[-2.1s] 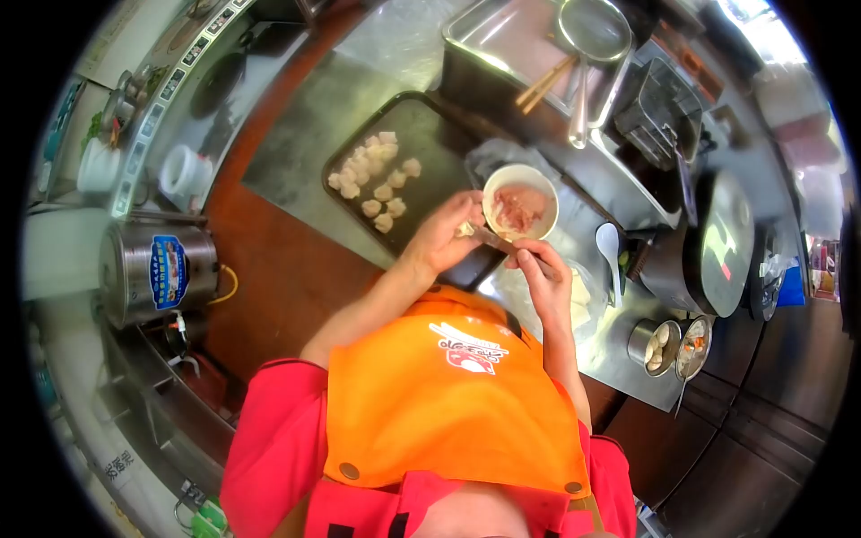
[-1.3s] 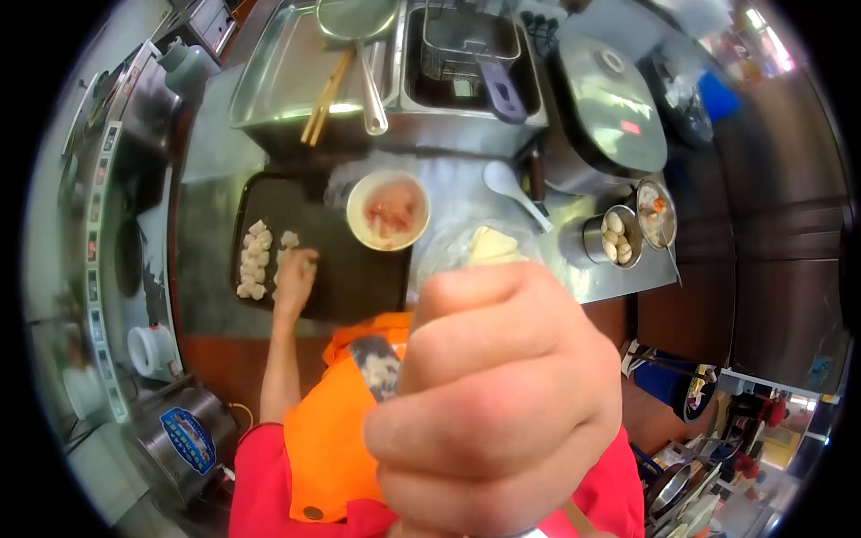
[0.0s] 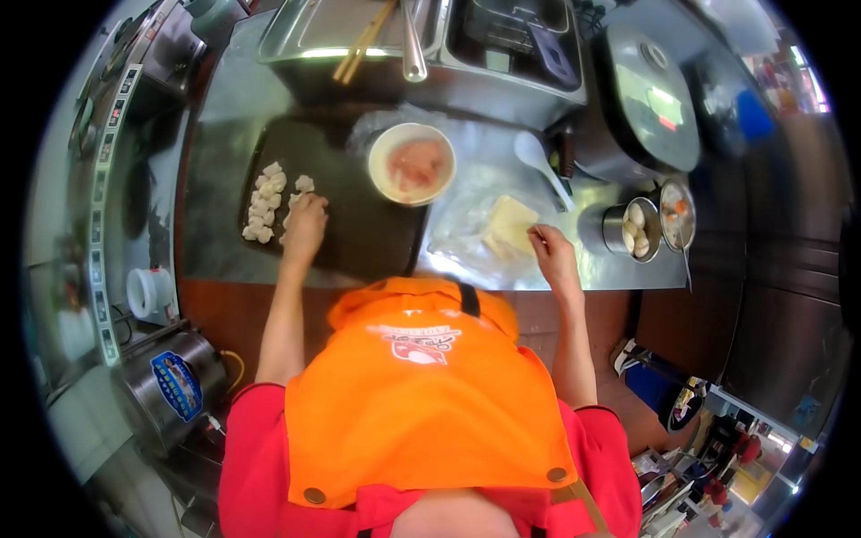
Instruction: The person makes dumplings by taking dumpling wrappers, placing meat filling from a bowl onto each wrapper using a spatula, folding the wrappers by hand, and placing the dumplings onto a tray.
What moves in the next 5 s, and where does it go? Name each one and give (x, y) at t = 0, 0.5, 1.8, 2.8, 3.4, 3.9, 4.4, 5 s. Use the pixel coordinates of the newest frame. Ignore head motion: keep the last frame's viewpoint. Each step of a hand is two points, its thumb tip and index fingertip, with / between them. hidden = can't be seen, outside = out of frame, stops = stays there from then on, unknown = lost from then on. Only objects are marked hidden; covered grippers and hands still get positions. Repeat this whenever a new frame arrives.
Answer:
flat metal spatula: (538, 237) (549, 229) (439, 189) (428, 212) (424, 192) (393, 238) (404, 210) (409, 206)
dumpling wrapper: hidden (512, 224) (394, 226) (342, 208) (375, 222) (356, 193) (359, 231) (357, 225)
left hand: (323, 217)/(325, 202) (350, 214)/(346, 196) (371, 198)/(399, 200) (313, 200)/(338, 186) (345, 204)/(379, 195) (317, 182)/(351, 168) (318, 208)/(361, 184) (332, 186)/(345, 193)
right hand: (535, 236)/(534, 224) (533, 221)/(534, 225) (441, 191)/(437, 187) (441, 224)/(432, 215) (452, 195)/(442, 190) (425, 266)/(412, 250) (429, 202)/(417, 199) (441, 208)/(431, 203)

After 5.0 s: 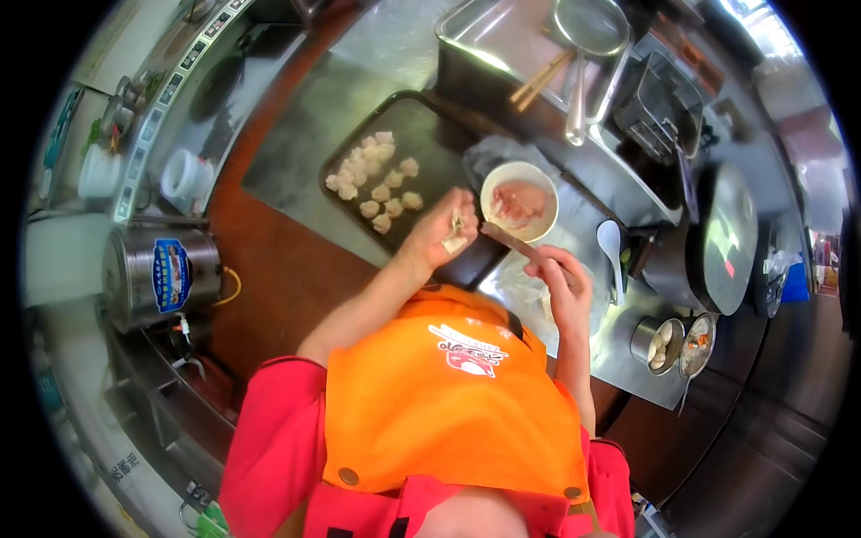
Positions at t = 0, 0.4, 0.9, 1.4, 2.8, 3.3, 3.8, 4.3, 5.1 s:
flat metal spatula: (519, 246) (505, 248) (527, 247) (568, 280) (596, 348) (589, 347) (581, 345) (577, 346) hidden
dumpling wrapper: (456, 234) (470, 229) hidden hidden (419, 182) stops
dumpling wrapper: hidden hidden hidden hidden (595, 297) (574, 290) (560, 299) (569, 301) (574, 311)
left hand: (453, 189)/(463, 202) (474, 203)/(487, 197) (464, 201)/(467, 197) (422, 187)/(427, 178) (581, 306)/(587, 304) (569, 268)/(574, 288) (561, 297)/(571, 289) (560, 307)/(580, 286) (571, 299)/(569, 297)
right hand: (546, 262)/(539, 253) (529, 259)/(521, 252) (554, 259)/(546, 252) (595, 291)/(583, 285) (602, 310)/(597, 308) (575, 311)/(575, 306) (577, 300)/(578, 296) (575, 300)/(575, 293) (584, 310)/(584, 303)

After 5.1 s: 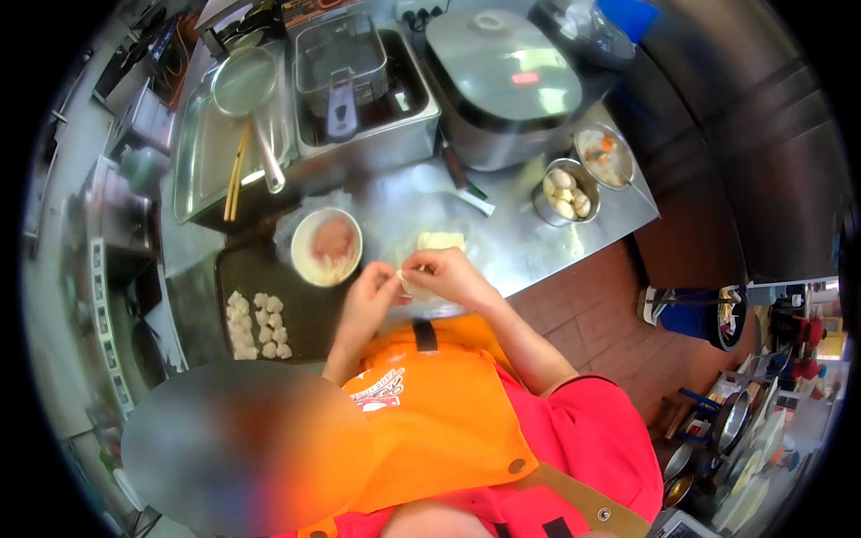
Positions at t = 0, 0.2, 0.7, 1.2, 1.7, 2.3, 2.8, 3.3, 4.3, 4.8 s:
dumpling wrapper: (408, 282) (413, 280) (430, 270) (429, 272) (397, 252) (380, 264) (358, 264) (380, 256) (338, 286) hidden
dumpling wrapper: hidden hidden hidden hidden (475, 238) (453, 251) hidden hidden hidden hidden
left hand: (396, 278)/(397, 276) (405, 277)/(404, 277) (422, 267)/(425, 269) (424, 276)/(425, 274) (354, 275)/(371, 253) (334, 277)/(359, 250) (315, 273)/(349, 247) (347, 265)/(374, 259) (314, 274)/(336, 262) (307, 289)/(324, 278)
right hand: (410, 274)/(407, 269) (417, 275)/(415, 271) (441, 268)/(438, 262) (442, 269)/(440, 269) (509, 226)/(502, 225) (487, 244)/(481, 241) (397, 271)/(383, 291) (375, 254)/(384, 257) (354, 236)/(371, 230) (213, 464)/(210, 439)

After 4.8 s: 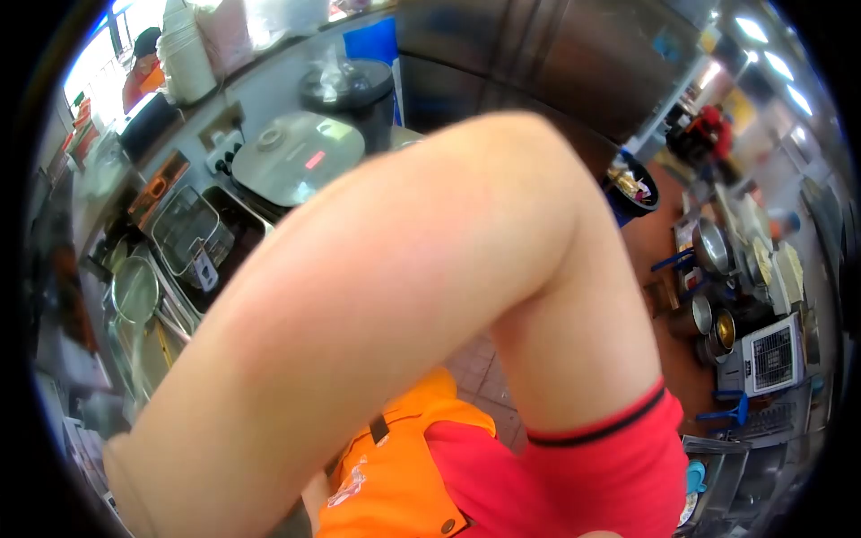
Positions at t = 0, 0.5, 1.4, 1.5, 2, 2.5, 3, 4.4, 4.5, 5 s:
flat metal spatula: hidden (163, 512) (209, 374) (208, 413) (242, 380) (262, 361) (277, 391) (266, 383) (272, 389) (286, 387)
dumpling wrapper: hidden hidden hidden (300, 425) (299, 449) (302, 432) (295, 425) stops
left hand: (272, 418)/(279, 403) (288, 411)/(302, 395) (278, 430)/(290, 413) (278, 435)/(289, 418) (277, 458)/(287, 439) (283, 438)/(293, 423) (273, 430)/(285, 412) (278, 436)/(289, 418) (280, 436)/(291, 418) (275, 430)/(286, 414)
right hand: (214, 494)/(205, 475) (239, 508)/(232, 490) (246, 481)/(235, 480) (213, 415)/(214, 411) (249, 389)/(253, 388) (262, 365)/(260, 361) (279, 398)/(272, 395) (271, 376)/(269, 375) (277, 380)/(271, 379) (285, 382)/(284, 384)

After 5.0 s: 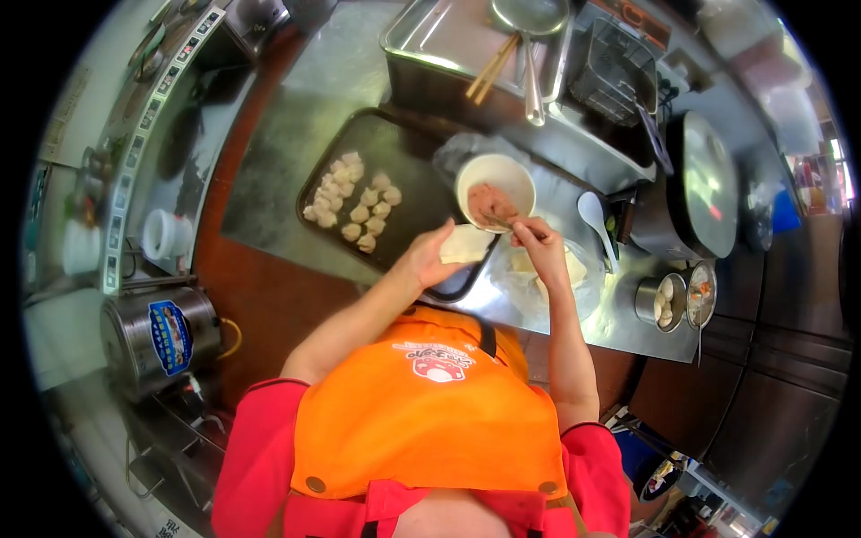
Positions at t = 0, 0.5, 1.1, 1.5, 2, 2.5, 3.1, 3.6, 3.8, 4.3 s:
flat metal spatula: (511, 226) (510, 239) (537, 244) (554, 248) (538, 249) (530, 240) (535, 245) (503, 243) (526, 244) (511, 256)
dumpling wrapper: (465, 245) (471, 228) (467, 216) (469, 228) (474, 230) (472, 236) (457, 223) (447, 249) (434, 240) (441, 238)
left hand: (452, 219)/(474, 228) (456, 204)/(483, 207) (444, 189)/(476, 194) (445, 198)/(481, 202) (441, 194)/(485, 200) (446, 204)/(487, 209) (424, 193)/(467, 196) (424, 210)/(474, 214) (408, 208)/(451, 206) (441, 208)/(450, 210)
right hand: (518, 226)/(513, 223) (522, 263)/(523, 249) (518, 289)/(515, 277) (603, 244)/(578, 240) (576, 250)/(560, 250) (568, 240)/(553, 240) (573, 248)/(559, 246) (543, 234)/(524, 238) (564, 243)/(547, 246) (546, 260)/(531, 261)

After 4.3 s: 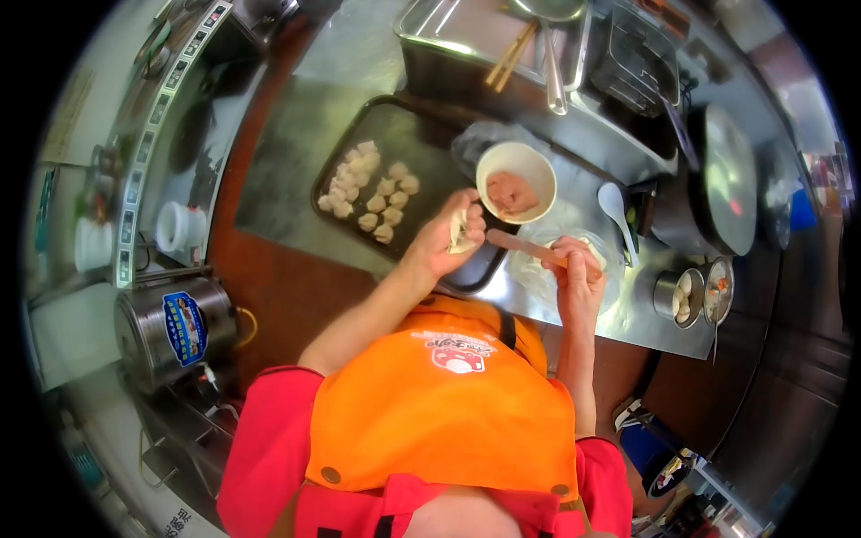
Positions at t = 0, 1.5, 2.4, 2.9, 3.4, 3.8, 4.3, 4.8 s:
flat metal spatula: (533, 250) (486, 245) (604, 301) (595, 286) (584, 268) (573, 251) (579, 297) (558, 288)
dumpling wrapper: (460, 229) (446, 250) (393, 231) (367, 221) stops
dumpling wrapper: hidden hidden hidden (575, 265) (572, 262) (517, 243) (499, 223) (505, 245)
left hand: (461, 198)/(470, 201) (452, 230)/(466, 230) (394, 227)/(402, 209) (511, 289)/(519, 281) (507, 234)/(525, 243) (481, 196)/(544, 219) (501, 233)/(505, 218) (481, 214)/(518, 218)
right hand: (569, 254)/(553, 255) (514, 241)/(506, 241) (644, 270)/(624, 272) (575, 252)/(580, 245) (579, 264)/(583, 258) (557, 244)/(562, 241) (587, 251)/(569, 241) (556, 254)/(538, 236)

